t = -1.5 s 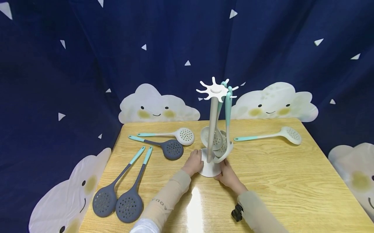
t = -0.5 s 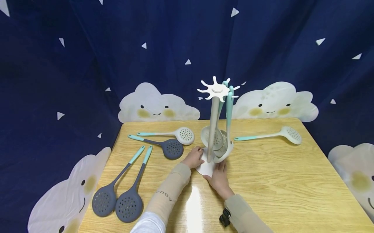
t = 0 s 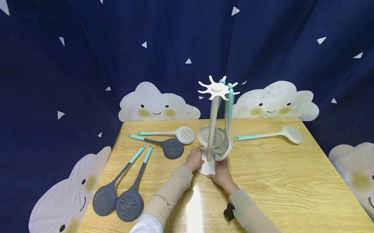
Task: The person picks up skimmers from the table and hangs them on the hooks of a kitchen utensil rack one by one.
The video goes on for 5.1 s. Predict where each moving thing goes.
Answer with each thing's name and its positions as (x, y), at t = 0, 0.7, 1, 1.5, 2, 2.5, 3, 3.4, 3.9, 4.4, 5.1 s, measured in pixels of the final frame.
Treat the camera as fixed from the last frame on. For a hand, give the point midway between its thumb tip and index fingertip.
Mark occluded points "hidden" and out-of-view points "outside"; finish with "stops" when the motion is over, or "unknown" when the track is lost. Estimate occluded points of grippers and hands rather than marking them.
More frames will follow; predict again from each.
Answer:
left hand: (204, 157) (204, 161) (204, 161) (204, 162) (202, 161) (196, 146) (198, 117) (204, 99) (208, 96) stops
right hand: (213, 165) (215, 164) (216, 164) (216, 164) (216, 163) (224, 161) (240, 144) (245, 138) (246, 136) (247, 138) (245, 139)

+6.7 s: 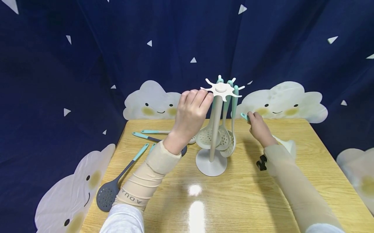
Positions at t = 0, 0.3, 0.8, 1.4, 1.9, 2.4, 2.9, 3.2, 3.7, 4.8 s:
white skimmer with teal handle: (275, 138) (268, 128) (261, 123) (255, 125) (251, 129) (246, 131) (239, 133) (236, 133) (231, 132) (231, 131)
right hand: (251, 121) (252, 112) (253, 103) (253, 101) (248, 104) (242, 107) (237, 108) (236, 107) (235, 107) (248, 92)

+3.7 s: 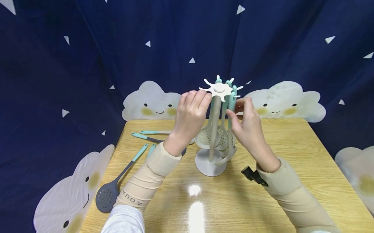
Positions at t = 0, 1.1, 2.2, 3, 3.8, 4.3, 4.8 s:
dark gray skimmer with teal handle: (152, 149) (152, 149) (152, 149) (152, 149) (152, 149) (139, 184) (140, 183)
left hand: (208, 96) (209, 96) (210, 100) (187, 118) (159, 148) (155, 151) (153, 154)
right hand: (233, 107) (246, 92) (244, 89) stops

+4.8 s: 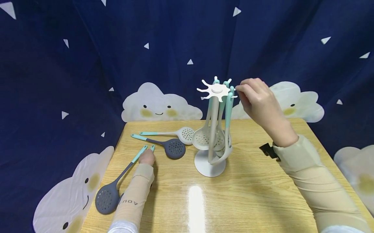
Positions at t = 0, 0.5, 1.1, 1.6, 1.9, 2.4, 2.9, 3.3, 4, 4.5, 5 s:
dark gray skimmer with teal handle: (138, 183) (139, 182) (145, 172) (160, 159) (165, 150) (177, 143) (195, 143) (207, 140) (211, 137) (214, 133) (217, 132)
left hand: (152, 155) (154, 155) (156, 145) (167, 134) (174, 127) (185, 122) (203, 123) (213, 123) (216, 120) (218, 119) (219, 119)

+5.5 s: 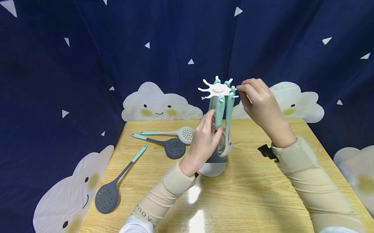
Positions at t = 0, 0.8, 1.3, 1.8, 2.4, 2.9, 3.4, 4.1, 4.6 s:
dark gray skimmer with teal handle: (117, 179) (117, 179) (117, 179) (117, 179) (117, 180) (118, 179) (119, 178) (131, 161) (146, 146)
left hand: (220, 118) (198, 121) (165, 128) (146, 145) (140, 151) (141, 153) (143, 153) (152, 139) (162, 128)

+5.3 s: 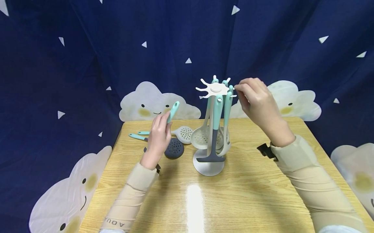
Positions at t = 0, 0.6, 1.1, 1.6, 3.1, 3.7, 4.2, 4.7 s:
dark gray skimmer with teal handle: (159, 134) (173, 131) (181, 131) (188, 131) (197, 131) stops
left hand: (172, 117) (183, 113) (192, 113) (197, 112) (204, 114) (205, 113) (204, 114) (182, 108)

